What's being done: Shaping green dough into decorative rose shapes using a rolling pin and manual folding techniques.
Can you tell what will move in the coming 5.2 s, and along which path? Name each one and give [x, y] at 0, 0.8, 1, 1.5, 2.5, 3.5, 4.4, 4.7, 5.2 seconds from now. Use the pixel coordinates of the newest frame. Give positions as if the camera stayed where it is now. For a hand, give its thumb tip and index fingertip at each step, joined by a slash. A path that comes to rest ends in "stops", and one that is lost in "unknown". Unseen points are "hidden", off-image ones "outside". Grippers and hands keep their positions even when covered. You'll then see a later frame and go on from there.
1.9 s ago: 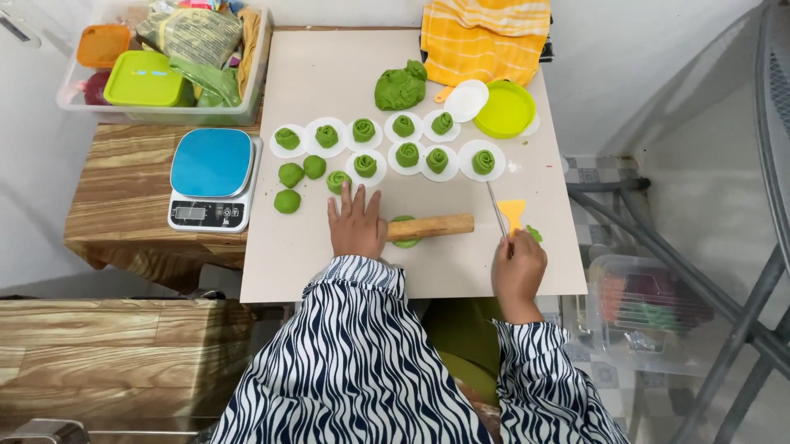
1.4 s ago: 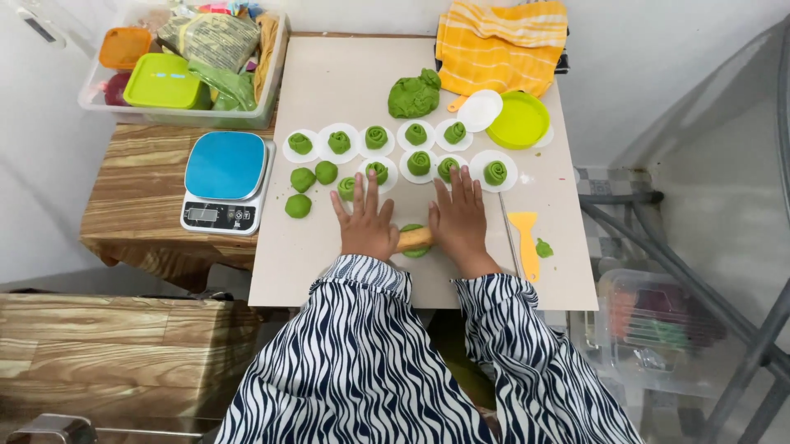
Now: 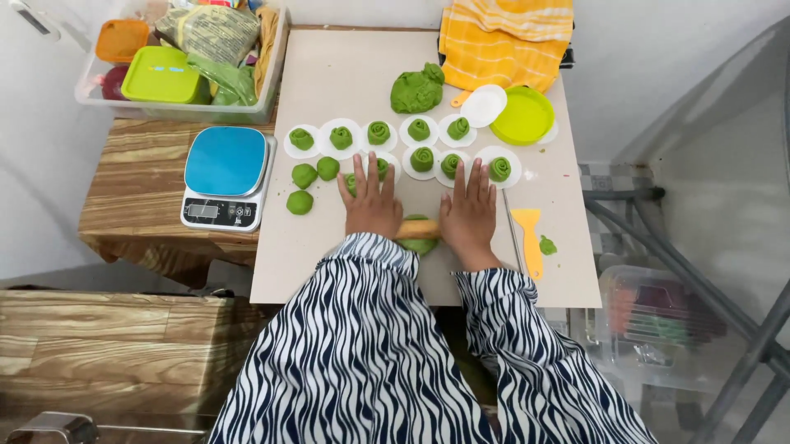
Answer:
wooden rolling pin: [420, 229] [435, 232] [428, 234] [423, 233] [418, 243] [417, 228] [420, 228] [417, 211] [421, 225]
left hand: [395, 200]/[391, 166] [396, 210]/[391, 176] [396, 212]/[390, 178] [395, 210]/[394, 183] [399, 222]/[393, 195] [391, 202]/[390, 171] [395, 206]/[393, 175] [389, 178]/[388, 142] [396, 205]/[392, 175]
right hand: [444, 196]/[461, 164] [374, 288]/[371, 226] [395, 278]/[367, 263] [458, 271]/[448, 253] [447, 226]/[456, 197] [445, 204]/[458, 171] [450, 207]/[458, 176] [448, 174]/[458, 139] [446, 199]/[456, 168]

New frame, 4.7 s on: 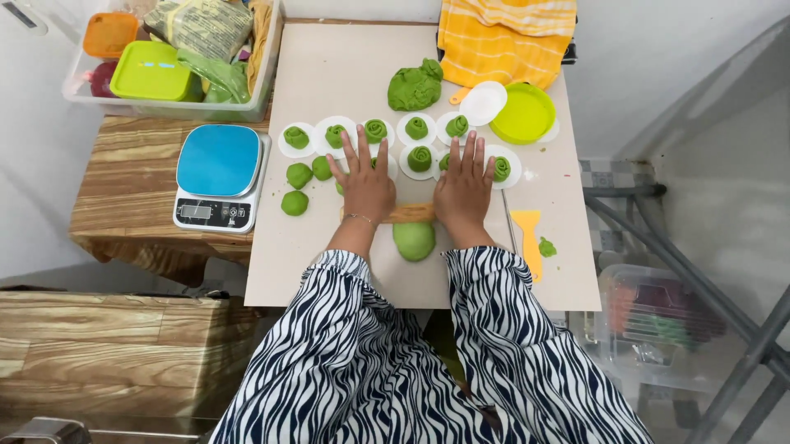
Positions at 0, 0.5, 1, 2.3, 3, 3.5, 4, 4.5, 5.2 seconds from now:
wooden rolling pin: [413, 213] [417, 227] [419, 237] [417, 246] [417, 254] [462, 224] [464, 219] [469, 225] [469, 225]
left hand: [384, 179]/[383, 142] [392, 207]/[387, 176] [403, 224]/[411, 190] [390, 225]/[385, 192] [392, 237]/[390, 211] [416, 251]/[398, 217] [422, 253]/[396, 219] [412, 256]/[395, 219] [419, 258]/[402, 235]
right hand: [446, 175]/[456, 139] [443, 201]/[454, 169] [449, 217]/[449, 188] [446, 224]/[455, 198] [433, 254]/[443, 234] [475, 254]/[494, 241] [470, 244]/[494, 220] [411, 219]/[406, 201] [431, 231]/[424, 226]

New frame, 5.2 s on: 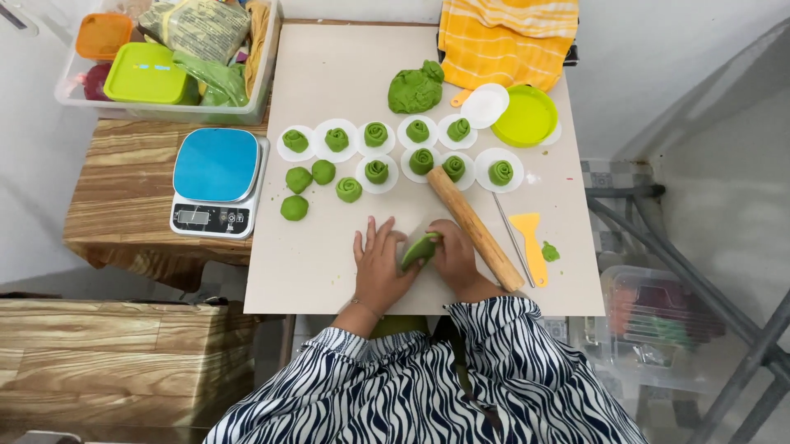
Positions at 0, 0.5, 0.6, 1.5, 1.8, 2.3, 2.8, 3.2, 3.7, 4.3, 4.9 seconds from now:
wooden rolling pin: [474, 229] [474, 229] [474, 229] [475, 228] [461, 224] [416, 249] [415, 234] [416, 254] [414, 240] [415, 241] [414, 250]
flattened green dough piece: [417, 250] [401, 244] stops
left hand: [424, 263]/[405, 240] [388, 246]/[384, 256] [387, 248]/[384, 252] [405, 244]/[395, 220] [390, 240]/[373, 209] [391, 242]/[375, 223] [390, 203]/[380, 173] [389, 240]/[380, 208] [393, 210]/[384, 177] [388, 205]/[376, 174] [386, 231]/[379, 196]
right hand: [436, 236]/[428, 230] [415, 239]/[413, 229] [418, 238]/[417, 229] [454, 223]/[470, 207] [450, 222]/[452, 208] [451, 229]/[453, 212] [445, 201]/[459, 168] [443, 240]/[453, 210] [430, 211]/[433, 177] [435, 211]/[443, 182] [436, 230]/[442, 200]

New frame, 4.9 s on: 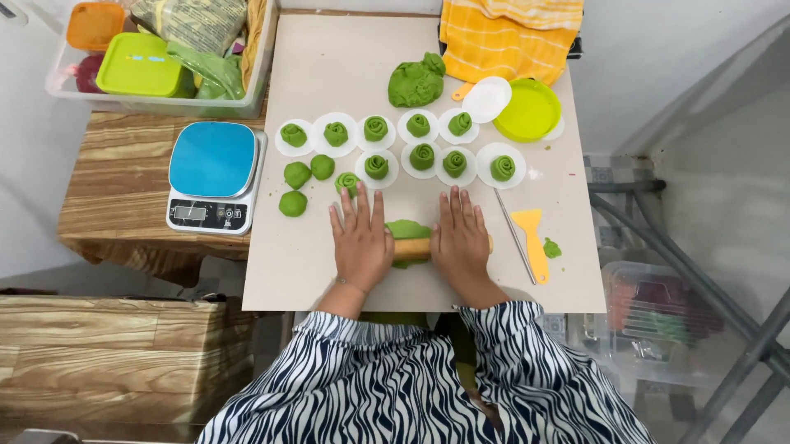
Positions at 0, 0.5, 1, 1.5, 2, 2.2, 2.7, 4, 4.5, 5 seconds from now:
wooden rolling pin: [415, 248] [416, 255] [414, 223] [415, 249] [414, 227] [413, 228] [416, 243] [417, 238] [415, 257] [414, 244]
left hand: [386, 228]/[379, 192] [386, 235]/[377, 201] [373, 185]/[373, 145] [384, 231]/[377, 195] [378, 195]/[374, 158] [378, 198]/[373, 160] [386, 227]/[379, 192] [389, 216]/[390, 175] [381, 239]/[376, 203] [380, 217]/[371, 184]
right hand: [437, 227]/[443, 196] [438, 238]/[446, 208] [433, 179]/[446, 150] [436, 231]/[443, 201] [434, 192]/[444, 157] [432, 193]/[442, 159] [435, 222]/[445, 191] [449, 206]/[456, 174] [448, 241]/[452, 209] [443, 214]/[451, 181]

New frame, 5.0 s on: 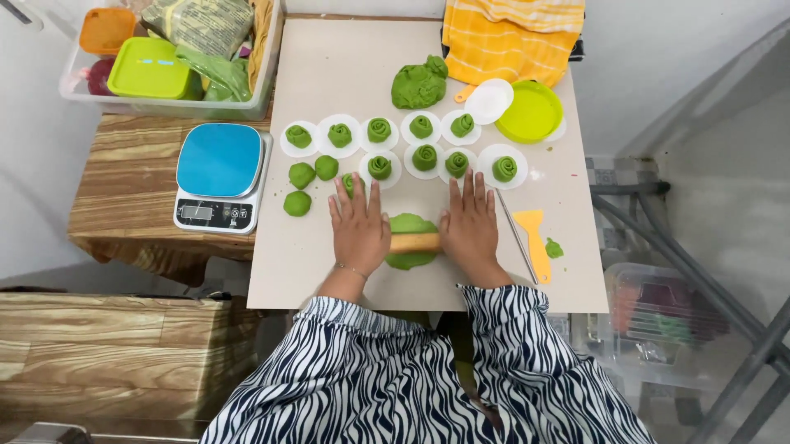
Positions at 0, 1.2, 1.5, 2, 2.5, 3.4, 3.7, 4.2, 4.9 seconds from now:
wooden rolling pin: [416, 243] [416, 252] [416, 244] [417, 249] [416, 249] [415, 247] [416, 245] [413, 216] [416, 252]
left hand: [382, 216]/[374, 183] [385, 231]/[375, 197] [387, 219]/[375, 188] [390, 227]/[376, 198] [385, 233]/[372, 201] [381, 232]/[371, 199] [383, 228]/[376, 196] [375, 178]/[370, 143] [387, 246]/[380, 216]
right hand: [445, 214]/[453, 181] [447, 230]/[457, 197] [440, 217]/[456, 183] [446, 224]/[455, 194] [445, 226]/[454, 194] [445, 227]/[454, 195] [446, 224]/[456, 193] [443, 172]/[455, 137] [440, 242]/[447, 211]

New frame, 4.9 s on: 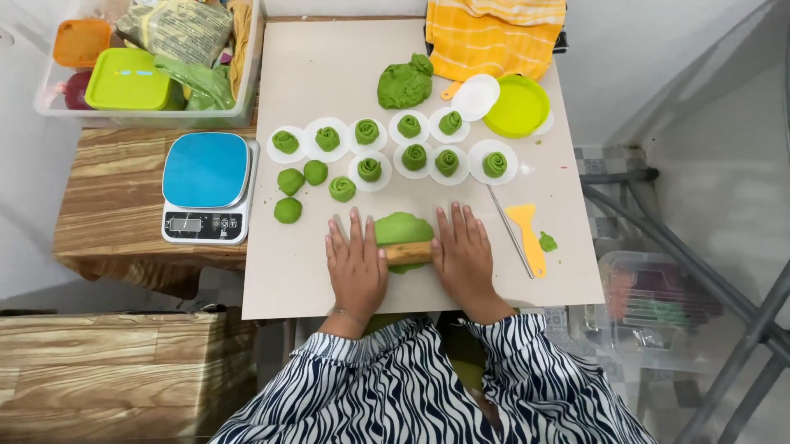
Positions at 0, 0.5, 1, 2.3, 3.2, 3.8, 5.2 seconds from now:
round lime-green lid: [516, 106] [516, 106] [515, 103] [303, 230] [290, 262] [288, 264] [292, 252]
green dough rose: [342, 189] [342, 189] [342, 189] [342, 189] [334, 191] [292, 245] [288, 237]
left hand: [380, 249]/[372, 219] [400, 258]/[394, 237] [410, 257]/[405, 233] [265, 254]/[260, 234] [250, 279]/[250, 260] [252, 281]/[251, 260] [298, 249]/[284, 260]
right hand: [433, 242]/[439, 211] [473, 200]/[480, 177] [519, 142]/[520, 129] [365, 208]/[362, 189] [320, 174]/[343, 175] [294, 256]/[283, 235] [436, 229]/[439, 232]

